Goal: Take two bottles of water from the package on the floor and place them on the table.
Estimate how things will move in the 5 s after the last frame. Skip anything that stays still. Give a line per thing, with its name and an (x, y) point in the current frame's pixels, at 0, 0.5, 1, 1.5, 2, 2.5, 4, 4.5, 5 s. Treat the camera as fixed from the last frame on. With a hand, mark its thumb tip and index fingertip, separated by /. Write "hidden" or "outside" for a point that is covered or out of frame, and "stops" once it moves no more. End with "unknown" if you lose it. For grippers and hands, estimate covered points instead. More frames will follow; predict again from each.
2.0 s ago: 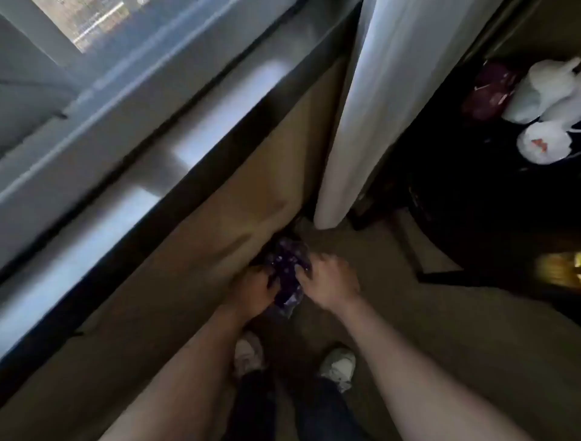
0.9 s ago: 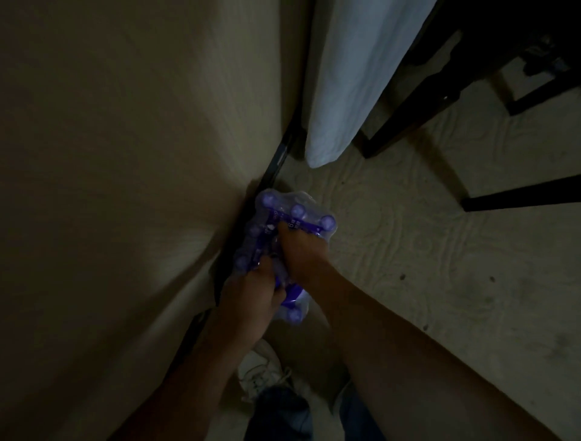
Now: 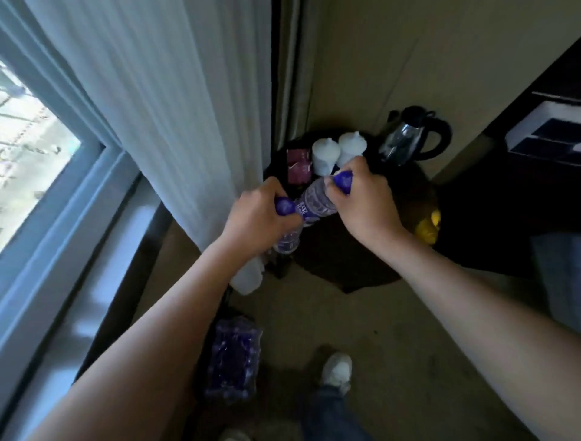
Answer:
water bottle with purple cap: (288, 229) (364, 175) (353, 171) (350, 165) (349, 164) (348, 162) (366, 75) (359, 101) (360, 101)
water bottle with purple cap: (320, 197) (400, 168) (377, 176) (370, 176) (370, 180) (373, 176) (388, 81) (375, 111) (375, 112)
left hand: (297, 217)/(283, 203) (366, 174)/(357, 164) (359, 169)/(353, 160) (367, 158)/(362, 156) (364, 153)/(362, 149) (363, 148)/(357, 145) (378, 55)/(374, 55) (373, 90)/(364, 91) (371, 93)/(369, 89)
right hand: (325, 176)/(343, 176) (402, 147)/(410, 145) (378, 163)/(383, 161) (360, 165)/(373, 163) (365, 166)/(369, 161) (368, 160)/(376, 159) (387, 47)/(399, 54) (373, 93)/(384, 93) (374, 104)/(382, 98)

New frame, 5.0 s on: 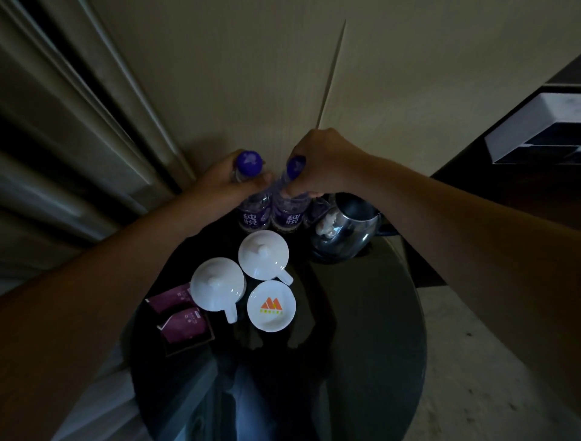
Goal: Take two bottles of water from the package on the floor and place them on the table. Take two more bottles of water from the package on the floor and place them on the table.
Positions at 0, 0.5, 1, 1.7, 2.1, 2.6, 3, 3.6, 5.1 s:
left hand: (270, 175)/(268, 163) (263, 199)/(261, 169) (265, 196)/(260, 160) (198, 234)/(187, 208) outside outside outside outside outside
right hand: (282, 195)/(296, 175) (274, 203)/(284, 178) (274, 204)/(283, 183) (289, 166)/(329, 153) outside outside outside outside outside

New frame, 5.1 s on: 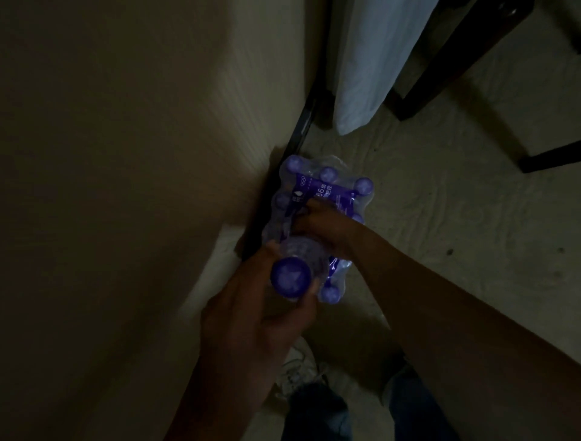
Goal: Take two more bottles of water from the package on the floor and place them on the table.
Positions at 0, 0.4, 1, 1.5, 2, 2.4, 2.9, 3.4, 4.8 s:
water bottle with purple cap: (300, 262) (282, 261) hidden hidden hidden hidden hidden hidden hidden
left hand: (315, 302)/(297, 257) (286, 278)/(271, 247) unknown
right hand: (294, 231)/(294, 222) (300, 218)/(308, 204) unknown

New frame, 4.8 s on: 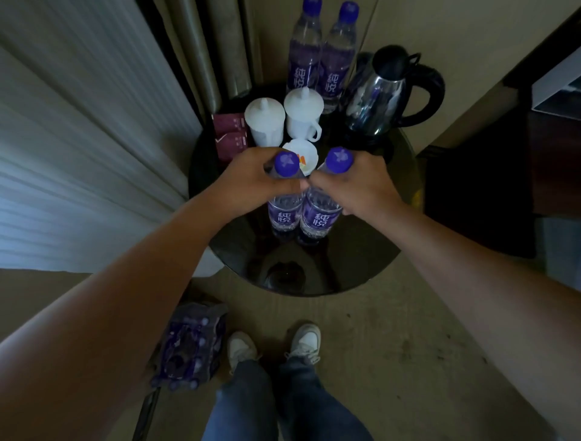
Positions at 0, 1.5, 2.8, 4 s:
water bottle with purple cap: (304, 53) (304, 53) (300, 50) (300, 38)
water bottle with purple cap: (285, 195) (228, 29) (237, 39) (239, 54)
water bottle with purple cap: (323, 197) (260, 27) (270, 47) (268, 49)
left hand: (308, 185)/(308, 167) (241, 24)/(241, 2) (245, 41)/outside (280, 33)/outside
right hand: (311, 175)/(323, 182) (246, 9)/outside (287, 39)/(293, 11) (333, 42)/(332, 11)

